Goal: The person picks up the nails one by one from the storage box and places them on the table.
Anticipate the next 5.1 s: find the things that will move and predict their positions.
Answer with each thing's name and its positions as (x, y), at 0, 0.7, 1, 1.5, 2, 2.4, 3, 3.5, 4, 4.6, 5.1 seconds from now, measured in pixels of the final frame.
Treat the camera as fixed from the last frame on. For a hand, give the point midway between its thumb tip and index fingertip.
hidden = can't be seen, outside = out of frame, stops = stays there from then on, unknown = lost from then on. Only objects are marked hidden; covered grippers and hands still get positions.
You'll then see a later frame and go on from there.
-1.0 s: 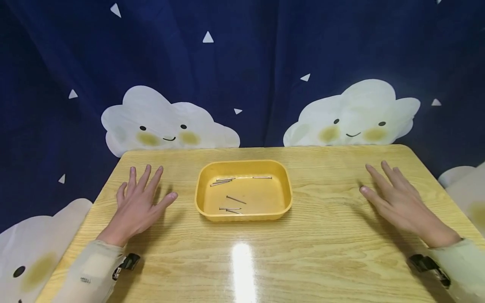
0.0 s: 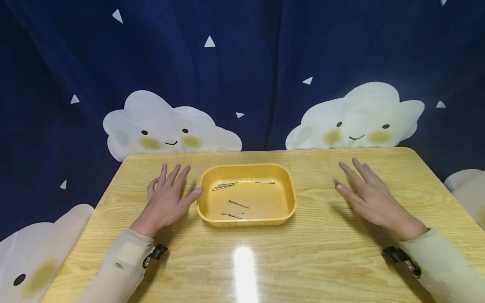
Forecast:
left hand: (197, 177) (207, 178) (210, 180) (211, 182) (207, 182) (205, 184) stops
right hand: (343, 174) (323, 172) (314, 171) (300, 167) (287, 166) (279, 168) (272, 172) (266, 176) (269, 181) stops

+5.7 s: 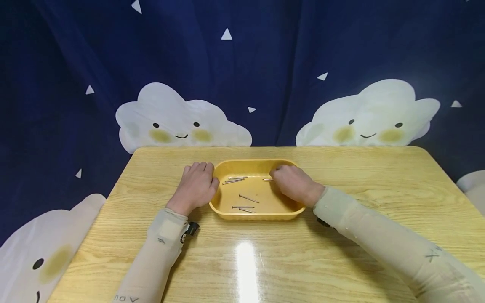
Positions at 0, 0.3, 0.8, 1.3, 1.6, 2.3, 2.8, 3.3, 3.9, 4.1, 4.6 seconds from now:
thin metal nail: (268, 180) (269, 179) (272, 173) (277, 166) (284, 160) (302, 156) (306, 158) (306, 163) hidden hidden hidden
right hand: (280, 178) (280, 181) (281, 177) (285, 173) (290, 169) (305, 163) (310, 166) (309, 171) (306, 179) stops

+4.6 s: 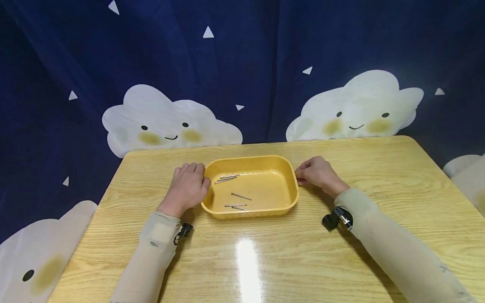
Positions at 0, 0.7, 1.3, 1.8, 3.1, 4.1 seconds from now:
right hand: (297, 175) (300, 177) (300, 176) (302, 166) (277, 171) (257, 193)

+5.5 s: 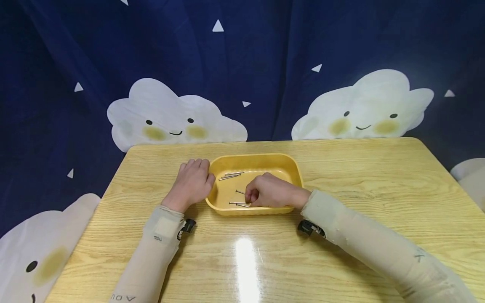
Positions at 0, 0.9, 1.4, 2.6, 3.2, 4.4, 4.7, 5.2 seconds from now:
thin metal nail: hidden hidden hidden (247, 203) (247, 203) (253, 199) (254, 197) (255, 193)
right hand: (252, 204) (250, 205) (251, 205) (258, 205) (262, 205) (268, 204) (267, 201) (269, 198)

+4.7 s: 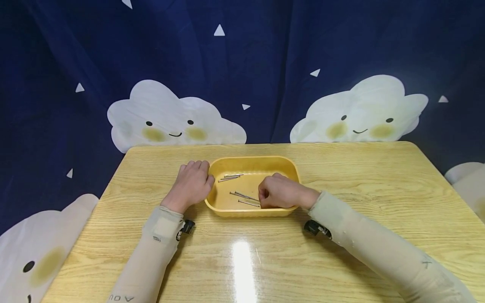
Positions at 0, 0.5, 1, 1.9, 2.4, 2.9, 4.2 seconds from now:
thin metal nail: (253, 199) (253, 194) (254, 187) (259, 172) (266, 168) (276, 164) (291, 159)
right hand: (266, 203) (267, 200) (266, 195) (268, 183) (273, 180) (282, 176) (298, 172)

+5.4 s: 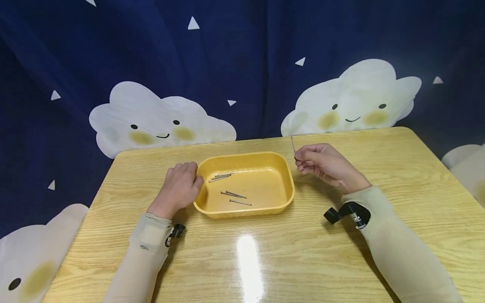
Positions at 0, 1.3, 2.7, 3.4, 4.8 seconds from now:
thin metal nail: (293, 146) (299, 155) (303, 164) stops
right hand: (298, 157) (304, 163) (307, 173) (311, 172) (307, 167)

